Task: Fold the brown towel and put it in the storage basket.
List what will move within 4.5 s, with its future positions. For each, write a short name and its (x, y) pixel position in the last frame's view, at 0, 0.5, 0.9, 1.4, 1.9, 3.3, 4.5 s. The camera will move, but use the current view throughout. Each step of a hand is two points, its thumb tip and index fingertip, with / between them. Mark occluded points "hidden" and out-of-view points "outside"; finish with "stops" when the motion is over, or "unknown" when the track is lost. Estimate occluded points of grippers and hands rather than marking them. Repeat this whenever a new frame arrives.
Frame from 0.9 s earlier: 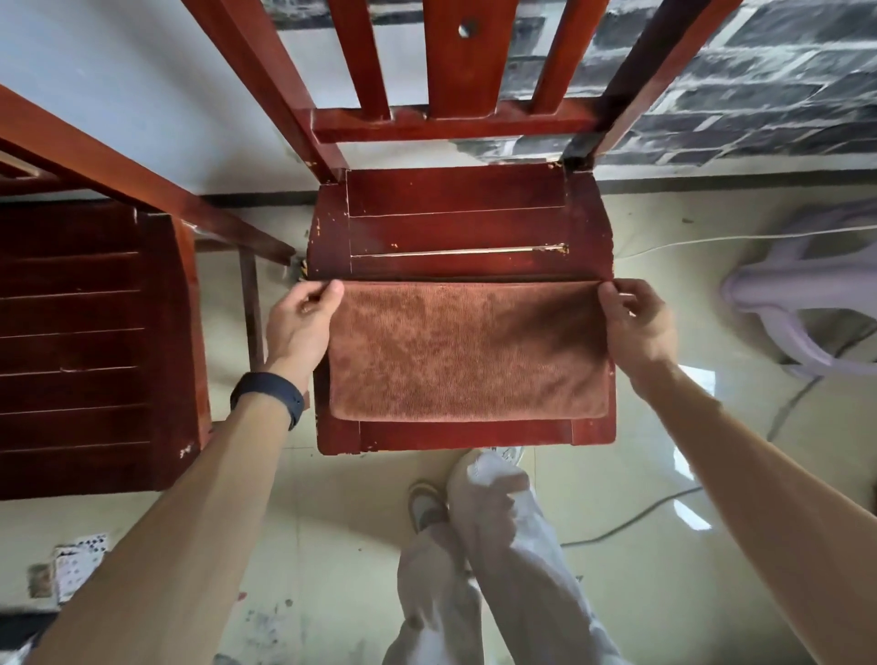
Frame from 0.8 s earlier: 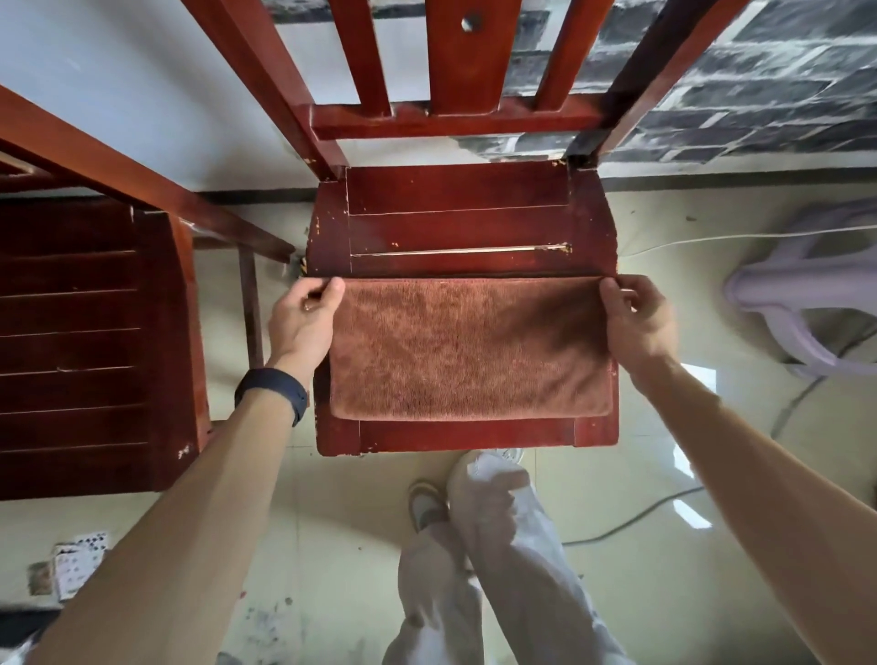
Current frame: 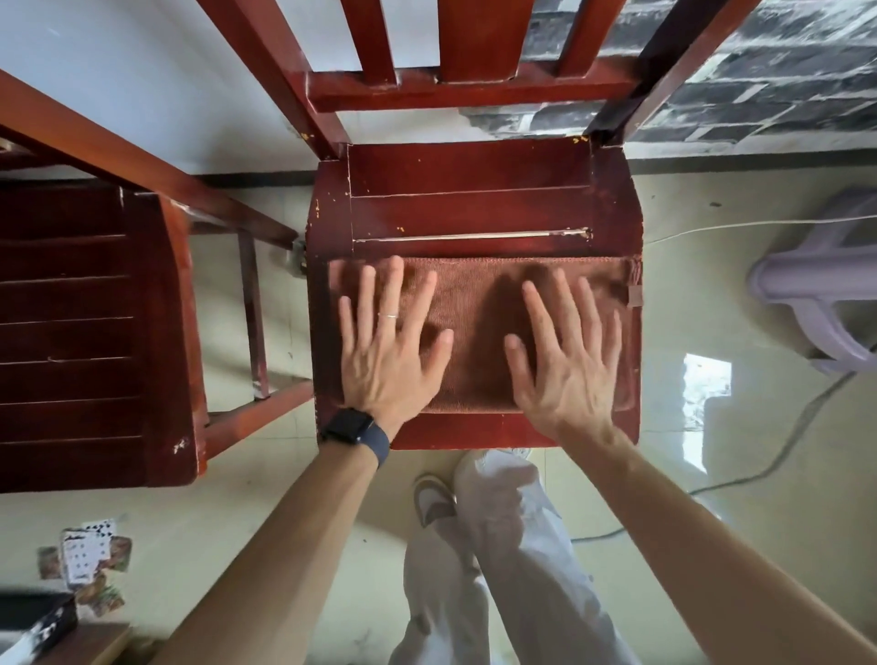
brown towel: (482, 333) (501, 325) (519, 312) (503, 307) (499, 374) (489, 377) (493, 378)
left hand: (441, 335)/(421, 279) (453, 292)/(456, 230) (501, 305)/(530, 244) (433, 436)/(425, 439) (421, 496)/(405, 495) (437, 295)/(423, 311) (440, 354)/(408, 312)
right hand: (516, 336)/(538, 287) (534, 388)/(583, 339) (550, 450)/(570, 429) (562, 448)/(568, 454) (581, 521)/(589, 518) (577, 321)/(577, 335) (561, 385)/(581, 369)

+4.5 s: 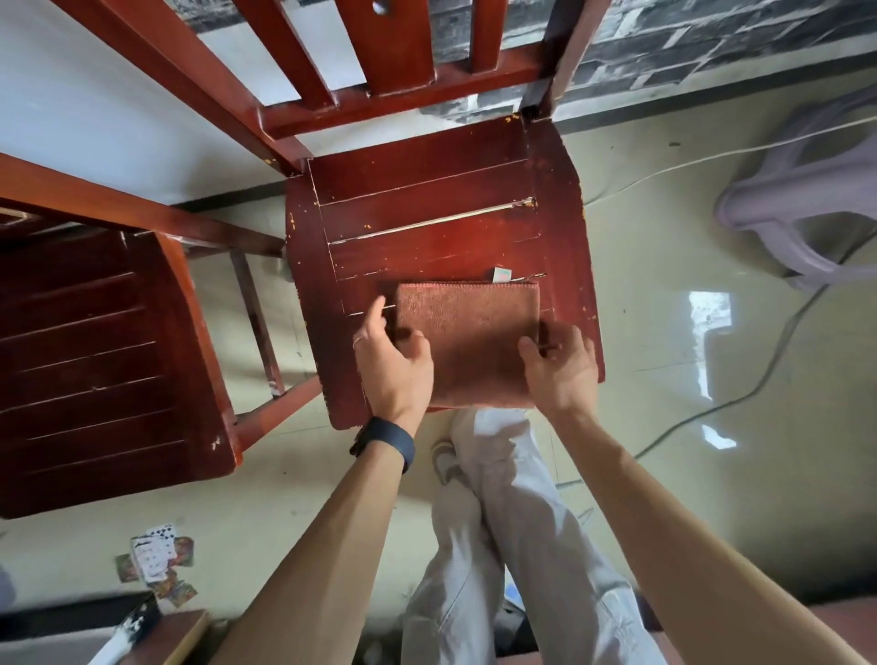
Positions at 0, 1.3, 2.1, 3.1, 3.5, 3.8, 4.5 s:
brown towel: (467, 344) hidden hidden outside outside outside outside

